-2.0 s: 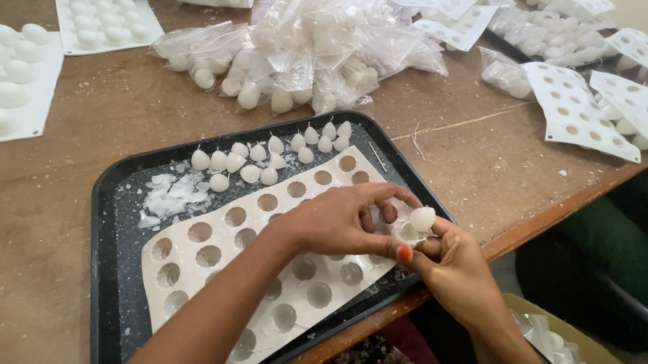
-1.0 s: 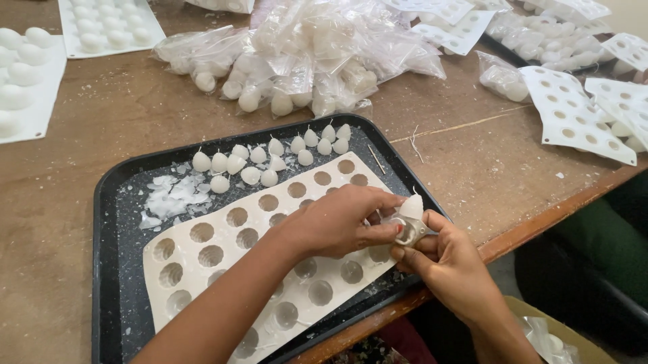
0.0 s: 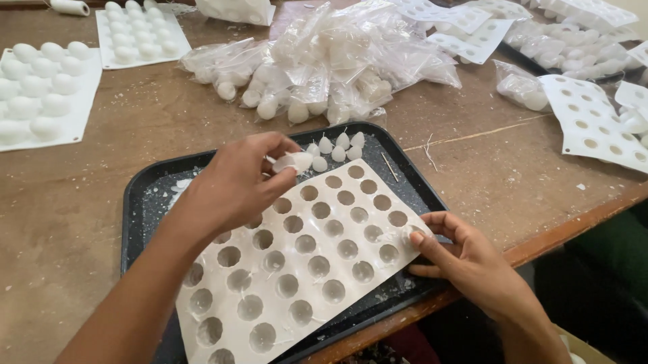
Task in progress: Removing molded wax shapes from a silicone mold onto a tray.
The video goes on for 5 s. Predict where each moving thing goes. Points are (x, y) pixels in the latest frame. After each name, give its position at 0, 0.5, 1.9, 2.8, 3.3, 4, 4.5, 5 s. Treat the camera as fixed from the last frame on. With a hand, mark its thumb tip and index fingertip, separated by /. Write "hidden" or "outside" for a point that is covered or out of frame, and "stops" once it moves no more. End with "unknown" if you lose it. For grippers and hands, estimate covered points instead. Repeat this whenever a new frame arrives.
beige silicone mold: (296, 261) (311, 262) (308, 250) stops
white teardrop wax candle: (298, 162) (191, 194) (273, 193) (376, 154) (381, 161) (376, 163) stops
white teardrop wax candle: (280, 166) (174, 201) (246, 209) hidden hidden (370, 146) (363, 154) (363, 154)
left hand: (302, 170)/(293, 147) (191, 206)/(189, 187) (262, 228)/(257, 194) (371, 140)/(373, 143) (373, 153)/(377, 150) (358, 138)/(374, 129) (248, 193)/(246, 177) (218, 195)/(216, 180)
right hand: (418, 234)/(411, 228) (418, 239)/(426, 239) (285, 219)/(276, 188) (378, 166)/(375, 149) (382, 179)/(387, 160) (375, 168)/(380, 150) (386, 311)/(369, 290) outside

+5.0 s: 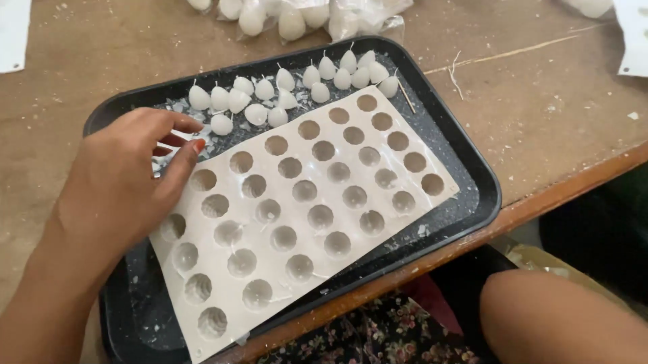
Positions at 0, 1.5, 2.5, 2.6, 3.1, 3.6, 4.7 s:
beige silicone mold: (299, 202) (306, 217) (332, 199) (331, 200) (322, 204) (316, 210) (314, 208)
left hand: (200, 154)/(197, 135) (199, 241)/(220, 234) (223, 242)/(229, 197) (224, 289)/(234, 203) (242, 280)/(239, 215) (260, 292)/(240, 238) (257, 289)/(252, 278)
right hand: outside/(289, 343) (280, 340)/(262, 306) (280, 237)/(273, 225) (282, 236)/(274, 223) (269, 270)/(262, 227) (276, 279)/(285, 232) (301, 298)/(309, 249)

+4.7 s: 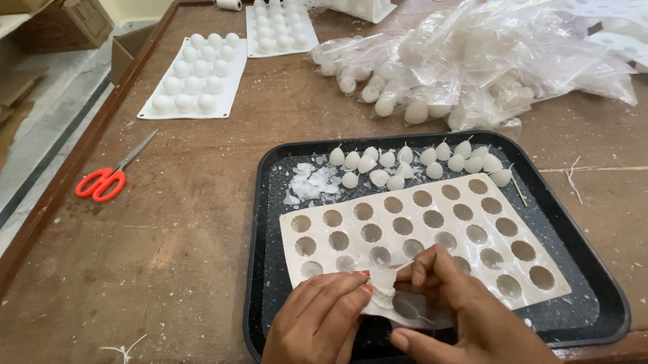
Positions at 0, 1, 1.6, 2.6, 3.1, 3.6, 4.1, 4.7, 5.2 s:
beige silicone mold: (417, 248) (415, 251) (411, 255) (417, 254) (414, 255) (417, 253) (415, 256) (410, 257) (408, 258)
white teardrop wax candle: (382, 278) (534, 198) (530, 198) (517, 202) stops
left hand: (363, 304)/(363, 292) (366, 324)/(354, 313) (371, 343)/(359, 315) (363, 343)/(360, 328) outside/(338, 303) (324, 319)/(347, 299) (334, 306)/(344, 287) (336, 291)/(338, 277) (332, 282)/(329, 279)
right hand: (396, 327)/(410, 283) (530, 217)/(549, 200) (526, 204)/(533, 195) (417, 358)/(409, 316) (387, 355)/(369, 307) (394, 319)/(383, 297) (383, 321)/(369, 282) (385, 328)/(378, 288) (380, 318)/(379, 294)

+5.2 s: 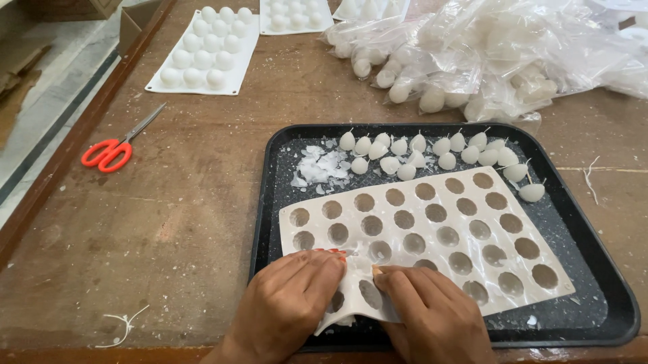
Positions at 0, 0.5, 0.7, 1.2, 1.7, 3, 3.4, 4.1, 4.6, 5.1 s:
white teardrop wax candle: (358, 266) (359, 264) (367, 247) (378, 256) (399, 256) hidden (544, 197) stops
left hand: (337, 265)/(334, 261) (347, 277)/(343, 273) (352, 288)/(342, 288) (345, 294)/(339, 289) (336, 283)/(338, 276) (320, 240)/(307, 220) (335, 237)/(320, 216) (326, 230)/(326, 220) (321, 231)/(323, 220) (315, 230)/(318, 222)
right hand: (384, 303)/(384, 279) (387, 320)/(383, 284) (379, 340)/(386, 264) (373, 275)/(376, 253) (383, 271)/(396, 249) (459, 221)/(460, 198) (361, 259)/(350, 228) (360, 263)/(351, 227) (358, 264)/(348, 227) (353, 269)/(346, 227)

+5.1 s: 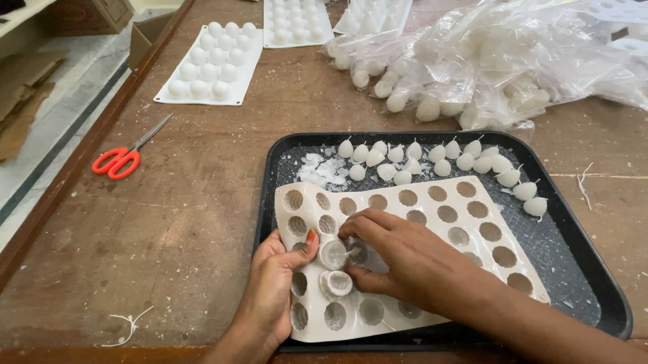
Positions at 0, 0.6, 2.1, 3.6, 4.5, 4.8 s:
beige silicone mold: (401, 252) (396, 251) (399, 252) (387, 245) stops
white teardrop wax candle: (333, 254) (329, 255) (350, 244) (539, 220) (551, 221) (551, 221)
left hand: (312, 238)/(315, 230) (311, 239)/(317, 230) (309, 234)/(290, 224) (307, 225)/(254, 194) (463, 298)/(469, 270) (472, 299)/(472, 262)
right hand: (348, 276)/(341, 235) (347, 283)/(341, 238) (353, 262)/(354, 231) (540, 239)/(556, 236) (493, 313)/(481, 271) (498, 292)/(496, 262)

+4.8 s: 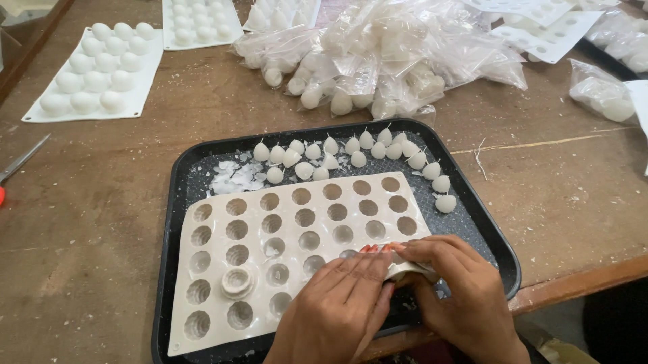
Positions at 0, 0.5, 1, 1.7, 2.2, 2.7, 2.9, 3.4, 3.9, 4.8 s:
white teardrop wax candle: hidden (396, 261) (401, 264) (455, 224) stops
left hand: (385, 287)/(382, 252) (387, 288)/(376, 245) (380, 287)/(382, 242) (396, 304)/(386, 270) (392, 302)/(395, 282) (384, 303)/(389, 279) (380, 310)/(389, 291) (373, 300)/(390, 259) (370, 280)/(373, 247) (357, 272)/(363, 236)
right hand: (409, 275)/(404, 248) (417, 276)/(416, 257) (409, 306)/(414, 256) (454, 241)/(449, 218) (457, 230)/(462, 201) (416, 322)/(406, 278) (425, 311)/(412, 280) (425, 311)/(406, 263) (416, 283)/(396, 245) (408, 276)/(408, 252)

